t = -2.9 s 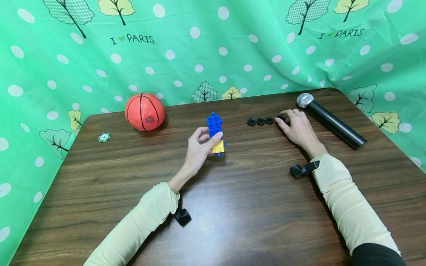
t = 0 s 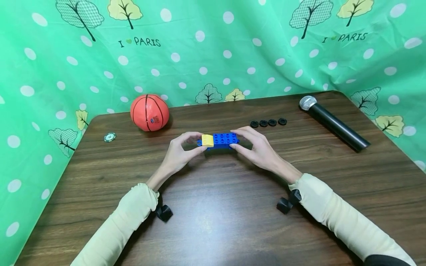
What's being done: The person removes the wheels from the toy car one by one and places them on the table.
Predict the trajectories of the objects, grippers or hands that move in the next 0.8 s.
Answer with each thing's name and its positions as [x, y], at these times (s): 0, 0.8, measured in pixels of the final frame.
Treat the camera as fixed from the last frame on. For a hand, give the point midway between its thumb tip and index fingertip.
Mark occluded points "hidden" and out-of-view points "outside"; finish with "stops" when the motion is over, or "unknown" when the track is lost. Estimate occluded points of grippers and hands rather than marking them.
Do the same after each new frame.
right hand: [238, 139] [231, 133]

